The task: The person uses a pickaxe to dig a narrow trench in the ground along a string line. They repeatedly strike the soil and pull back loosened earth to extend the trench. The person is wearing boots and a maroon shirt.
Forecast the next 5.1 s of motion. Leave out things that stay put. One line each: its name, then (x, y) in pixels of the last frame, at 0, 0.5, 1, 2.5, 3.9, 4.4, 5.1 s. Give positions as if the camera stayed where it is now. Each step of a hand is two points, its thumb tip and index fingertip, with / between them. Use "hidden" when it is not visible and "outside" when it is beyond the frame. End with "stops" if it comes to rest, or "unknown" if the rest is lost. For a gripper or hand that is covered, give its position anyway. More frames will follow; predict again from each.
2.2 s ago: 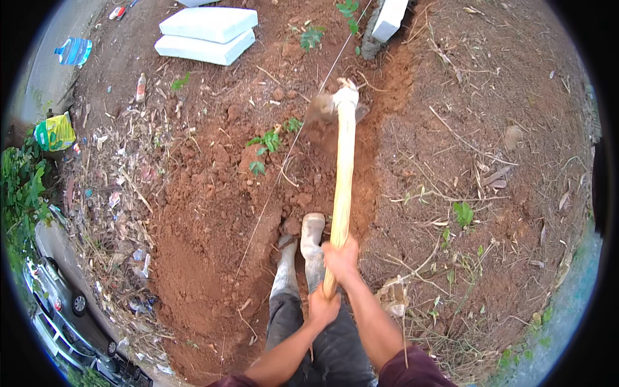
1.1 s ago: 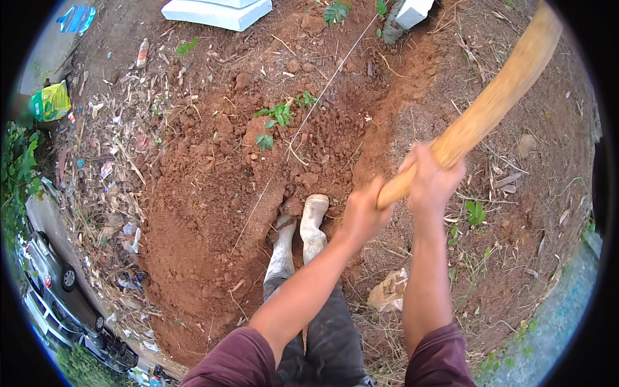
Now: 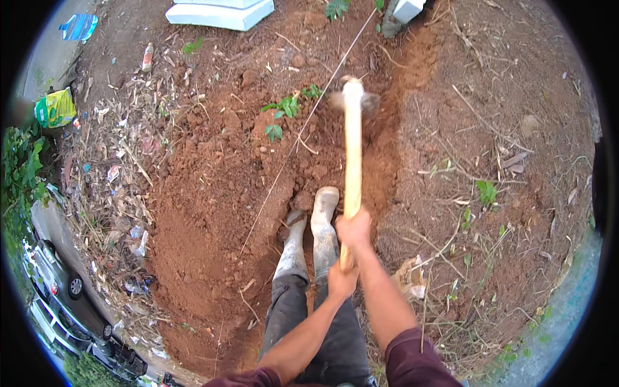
wooden-handled hoe (pickaxe): (353, 169) (500, 110) (386, 137) (400, 178) (370, 146) (323, 232) (248, 310)
left hand: (355, 268)/(350, 259) (390, 219)/(384, 208) (371, 243)/(362, 233) (356, 298)/(349, 288) (364, 233)/(359, 231) (329, 310)/(323, 309) (234, 386)/(229, 382)
right hand: (339, 216)/(349, 212) (414, 165)/(427, 162) (365, 185)/(370, 182) (361, 248)/(369, 241) (353, 170)/(370, 165) (314, 252)/(332, 242) (237, 308)/(241, 302)

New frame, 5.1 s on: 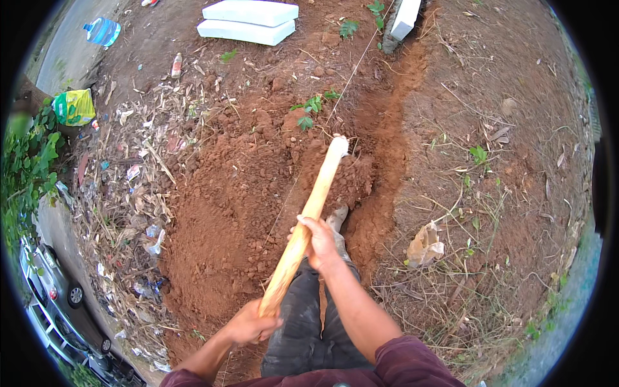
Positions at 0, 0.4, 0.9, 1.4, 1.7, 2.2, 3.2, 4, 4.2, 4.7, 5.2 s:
wooden-handled hoe (pickaxe): (309, 215) (337, 188) (367, 150) (359, 192) (360, 205) (300, 245) (363, 170) (361, 197) (332, 211) (335, 208) (357, 179)
left hand: (282, 322)/(276, 318) (292, 297)/(288, 288) (362, 201)/(362, 214) (355, 244)/(357, 258) (367, 254)/(365, 265) (272, 354)/(265, 351) (360, 224)/(364, 236) (361, 242)/(359, 250) (307, 285)/(304, 288) (299, 304)/(290, 301) (357, 246)/(352, 243)
right hand: (297, 218)/(298, 219) (306, 213)/(317, 210) (359, 171)/(372, 169) (350, 216)/(364, 210) (351, 223)/(362, 217) (284, 263)/(289, 262) (356, 189)/(368, 185) (348, 204)/(350, 207) (316, 215)/(320, 216) (314, 227)/(323, 227) (349, 196)/(361, 192)

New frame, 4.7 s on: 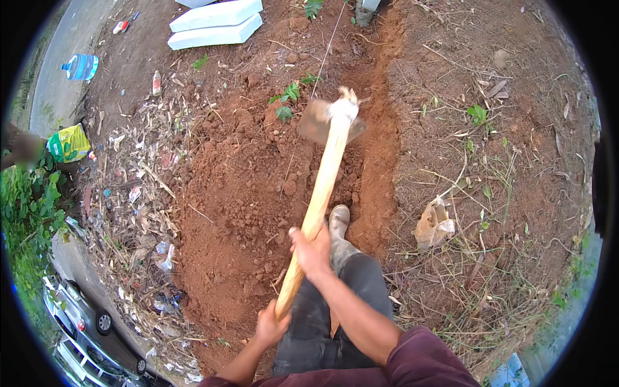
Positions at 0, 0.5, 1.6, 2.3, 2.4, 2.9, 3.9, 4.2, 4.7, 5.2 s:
wooden-handled hoe (pickaxe): (319, 201) (346, 163) (335, 215) (324, 217) (327, 221) (324, 236) (325, 214) (328, 200) (329, 236) (318, 251)
left hand: (293, 309)/(284, 306) (356, 238)/(351, 235) (354, 263)/(349, 265) (325, 252)/(331, 263) (327, 256)/(332, 265) (336, 273)/(337, 276) (310, 291)/(306, 284) (331, 258)/(327, 249) (340, 293)/(335, 286) (335, 297)/(331, 296)
right hand: (294, 227)/(306, 225) (339, 184)/(354, 178) (332, 217)/(337, 220) (325, 218)/(326, 221) (326, 220)/(327, 223) (330, 230)/(329, 235) (308, 226)/(322, 219) (321, 221)/(335, 211) (324, 256)/(338, 246) (316, 254)/(321, 253)

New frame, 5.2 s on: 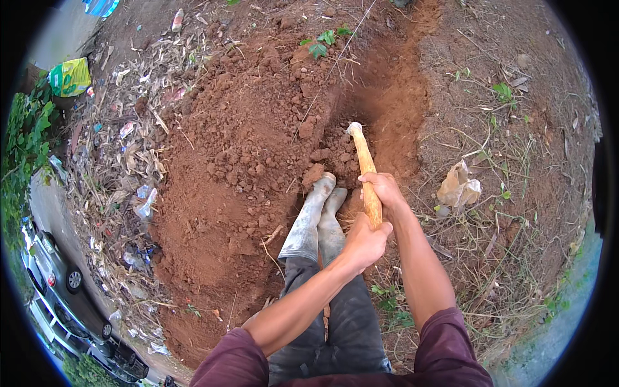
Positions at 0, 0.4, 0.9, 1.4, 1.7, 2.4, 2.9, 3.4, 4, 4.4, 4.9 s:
wooden-handled hoe (pickaxe): (368, 169) (287, 184) (384, 120) (365, 154) (372, 162) (350, 215) (364, 196) (255, 245) (369, 151) (370, 164) (346, 185)
left hand: (389, 227)/(382, 226) (221, 333)/(220, 309) (331, 242)/(325, 230) (366, 222)/(363, 217) (370, 211)/(372, 224) (353, 265)/(357, 280) (369, 247)/(371, 259) (232, 360)/(229, 349) (364, 222)/(359, 212) (368, 211)/(368, 221) (349, 237)/(350, 249)
right hand: (358, 178)/(361, 182) (275, 180)/(271, 185) (356, 133)/(372, 131) (356, 179)/(372, 171) (364, 185)/(379, 176) (341, 239)/(356, 227) (348, 207)/(352, 207) (228, 273)/(241, 267) (358, 174)/(380, 163) (358, 181)/(377, 174) (341, 204)/(359, 195)

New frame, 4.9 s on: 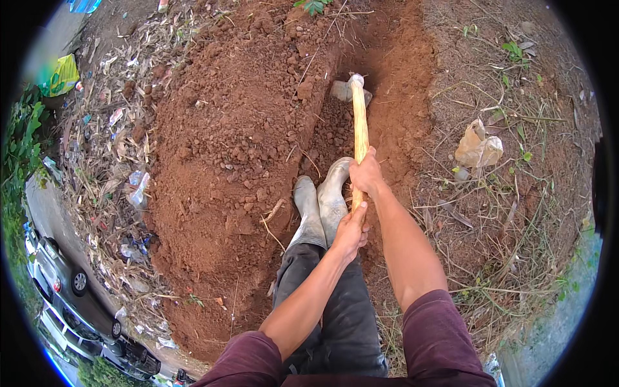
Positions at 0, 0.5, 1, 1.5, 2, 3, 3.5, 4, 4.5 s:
wooden-handled hoe (pickaxe): (361, 135) (344, 200) (262, 255) (329, 173) (342, 168) (345, 229) (233, 278) (360, 168) (353, 176)
left hand: (367, 201)/(370, 216) (355, 261)/(355, 272) (228, 371)/(225, 365) (293, 305)/(290, 286) (346, 245)/(346, 240) (374, 290)/(370, 293) (220, 379)/(217, 365) (327, 288)/(319, 266) (344, 244)/(341, 248)
right hand: (355, 160)/(376, 151) (334, 211)/(340, 211) (236, 262)/(243, 255) (293, 217)/(316, 208) (335, 202)/(357, 187) (341, 239)/(348, 232) (207, 299)/(216, 298) (329, 188)/(350, 178) (333, 208)/(353, 200)

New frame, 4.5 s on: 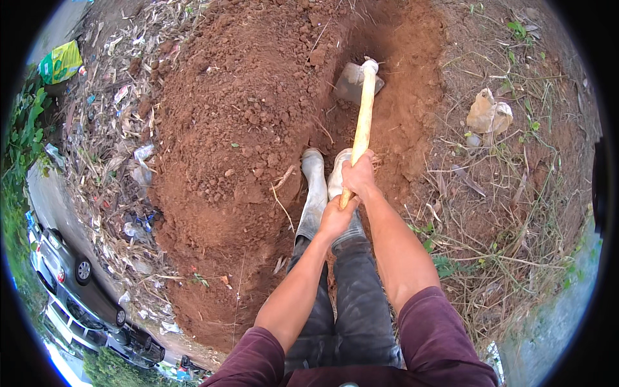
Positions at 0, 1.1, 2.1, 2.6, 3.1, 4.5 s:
wooden-handled hoe (pickaxe): (363, 129) (298, 201) (430, 17) outside outside outside
left hand: (357, 198)/(354, 204) (266, 348)/(260, 326) (415, 80)/(405, 80) (399, 43)/(394, 40) (413, 55)/(408, 52) (395, 68)/(393, 64)
right hand: (344, 163)/(363, 156) (280, 209)/(286, 208) (405, 31)/(413, 35) outside (425, 2)/(432, 4) (404, 13)/(413, 14)

